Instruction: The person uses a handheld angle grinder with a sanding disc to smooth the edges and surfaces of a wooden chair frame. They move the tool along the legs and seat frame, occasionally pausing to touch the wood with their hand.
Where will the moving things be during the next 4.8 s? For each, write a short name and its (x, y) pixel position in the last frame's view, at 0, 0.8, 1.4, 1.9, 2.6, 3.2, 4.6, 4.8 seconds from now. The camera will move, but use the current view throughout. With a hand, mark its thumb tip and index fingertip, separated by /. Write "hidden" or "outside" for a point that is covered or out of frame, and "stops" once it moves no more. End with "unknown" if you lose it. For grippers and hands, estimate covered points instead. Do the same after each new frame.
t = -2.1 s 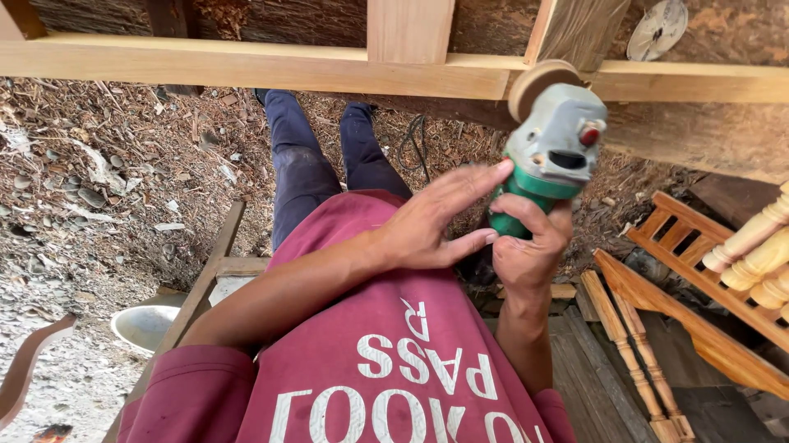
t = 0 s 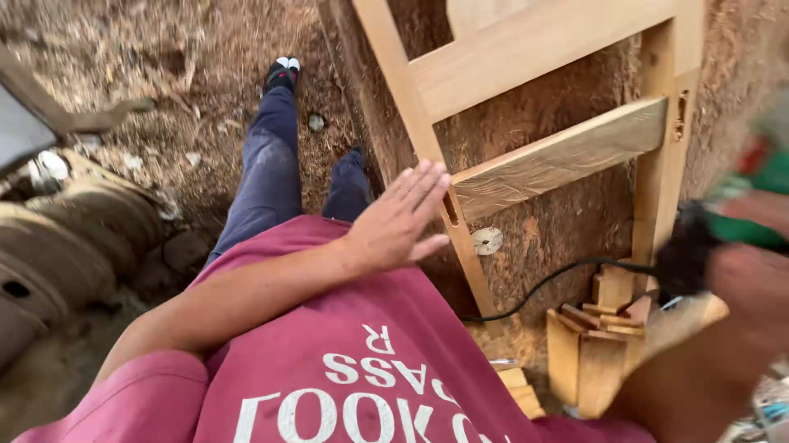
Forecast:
green and grey angle grinder: (746, 212) (525, 152) (522, 156) (537, 151) (562, 139) (553, 131) (542, 128) (550, 127)
left hand: (453, 239)/(451, 175) (504, 245)/(480, 173) (499, 250)/(478, 173) (506, 245)/(490, 165) (519, 237)/(517, 149) (515, 242)/(503, 139) (506, 237)/(496, 133) (509, 231)/(502, 127)
right hand: (690, 215)/(691, 190) (559, 206)/(514, 200) (555, 206)/(511, 200) (569, 209)/(526, 193) (586, 200)/(547, 185) (570, 190)/(534, 180) (566, 185)/(526, 172) (572, 180)/(533, 169)

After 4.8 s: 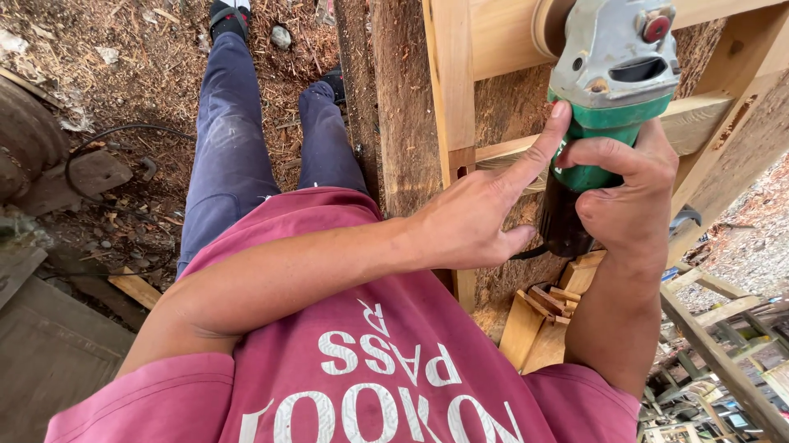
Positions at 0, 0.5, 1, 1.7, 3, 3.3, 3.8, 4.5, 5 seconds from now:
green and grey angle grinder: (607, 117) (633, 118) (555, 100) (574, 96) (522, 306) (455, 313) (427, 264) (430, 269) (427, 261)
left hand: (528, 231)/(559, 108) (531, 227)/(584, 110) (487, 230)/(499, 104) (503, 226)/(519, 94) (399, 269)/(434, 235) (387, 297)/(430, 258) (370, 300)/(431, 239) (374, 298)/(430, 240) (371, 294)/(425, 234)
right hand: (603, 181)/(565, 161) (611, 185)/(582, 163) (561, 171)/(519, 151) (575, 169)/(534, 149) (480, 335)/(483, 316) (410, 338)/(416, 309) (361, 262)/(389, 266) (385, 286)/(396, 272) (383, 281)/(391, 264)

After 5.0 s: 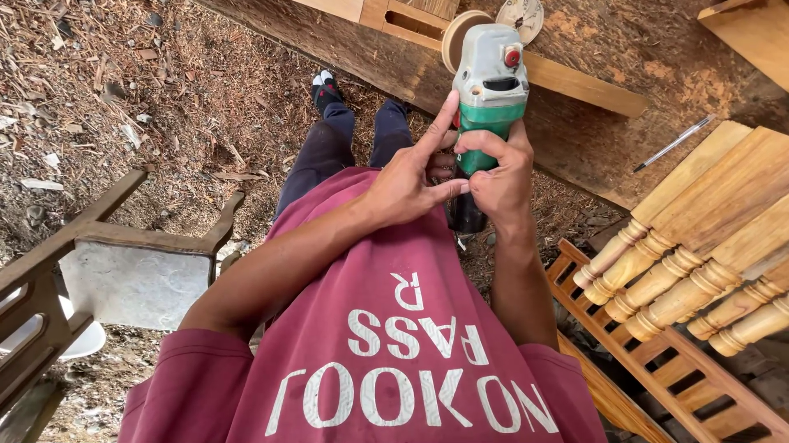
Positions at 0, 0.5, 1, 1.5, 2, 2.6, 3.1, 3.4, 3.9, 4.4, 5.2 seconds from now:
green and grey angle grinder: (488, 116) (506, 123) (530, 131) (552, 139) (573, 147) (595, 154) (613, 159) (625, 163) (644, 166) stops
left hand: (468, 186)/(452, 99) (481, 189)/(474, 103) (500, 194)/(502, 110) (521, 199)/(531, 116) (540, 204)/(556, 123) (565, 208)/(588, 129) (581, 210)/(611, 134) (593, 212)/(630, 136) (601, 213)/(646, 138) (596, 216)/(643, 144) (610, 185)/(646, 119)
right hand: (483, 169)/(458, 150) (496, 174)/(475, 154) (507, 175)/(498, 159) (519, 179)/(518, 163) (543, 186)/(539, 169) (527, 188)/(554, 175) (550, 185)/(573, 178) (573, 194)/(585, 181) (605, 211)/(605, 183) (585, 198)/(600, 186) (610, 195)/(615, 185)

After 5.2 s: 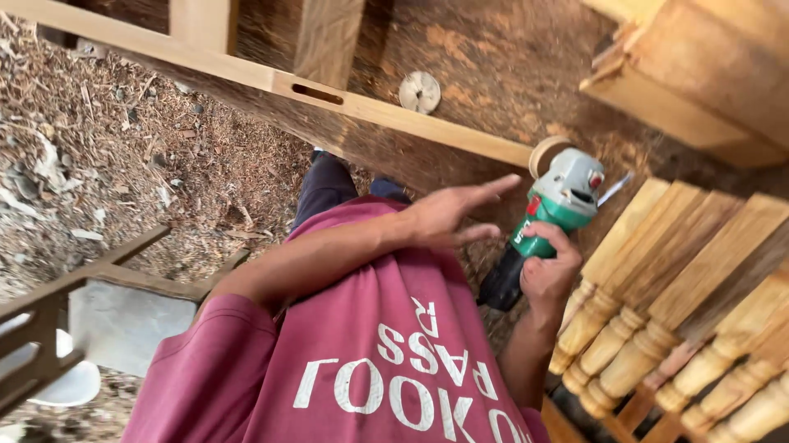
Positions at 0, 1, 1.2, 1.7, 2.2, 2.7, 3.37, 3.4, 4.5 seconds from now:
green and grey angle grinder: (546, 218) (461, 225) (447, 245) (461, 184) (429, 25) outside (424, 9) stops
wooden chair back frame: (216, 43) outside outside outside outside stops
left hand: (496, 228)/(515, 169) (371, 1)/outside (342, 15)/outside (326, 70)/(306, 39) (366, 89)/(376, 7) (377, 69)/outside (388, 82)/outside (388, 81)/outside (392, 87)/outside
right hand: (521, 244)/(524, 235) (431, 258)/(458, 241) (399, 279)/(424, 256) (403, 221)/(428, 203) (408, 73)/(388, 47) (406, 67)/(373, 19) (419, 74)/(388, 31) stops

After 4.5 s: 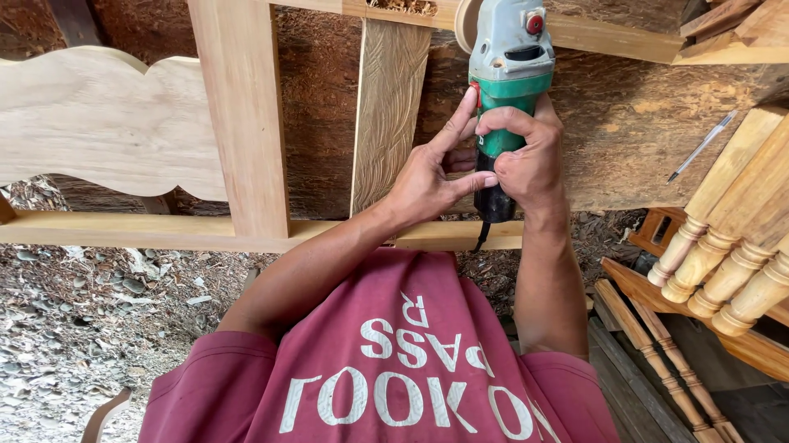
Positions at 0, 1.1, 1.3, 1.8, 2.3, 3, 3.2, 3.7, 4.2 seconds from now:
green and grey angle grinder: (509, 92) (545, 97) (553, 98) (572, 101) (590, 103) (619, 108) (624, 109) (632, 112) (589, 87)
left hand: (500, 178)/(475, 90) (522, 181)/(506, 92) (527, 180)/(514, 91) (543, 182)/(535, 96) (555, 183)/(550, 99) (579, 186)/(580, 101) (585, 185)/(589, 100) (598, 185)/(613, 97) (542, 177)/(569, 87)
right hand: (517, 150)/(483, 132) (539, 152)/(511, 130) (545, 153)/(518, 129) (559, 155)/(538, 132) (574, 154)/(559, 133) (596, 161)/(587, 136) (600, 161)/(593, 136) (592, 160)/(598, 134) (550, 153)/(574, 125)

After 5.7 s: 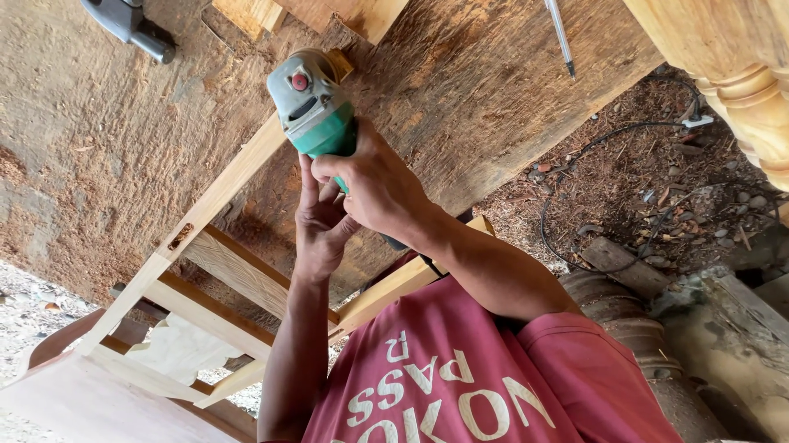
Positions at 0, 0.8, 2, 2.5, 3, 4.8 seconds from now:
green and grey angle grinder: (320, 128) (321, 137) (302, 162) (297, 182) (411, 202) (577, 321)
left hand: (366, 216)/(304, 153) (369, 223)/(307, 161) (355, 239)/(286, 184) (355, 251)/(284, 204) (395, 195)/(432, 172) unknown
right hand: (351, 194)/(326, 178) (354, 201)/(329, 188) (338, 218)/(309, 208) (346, 232)/(311, 228) (414, 266)/(409, 244) (589, 347)/(571, 328)

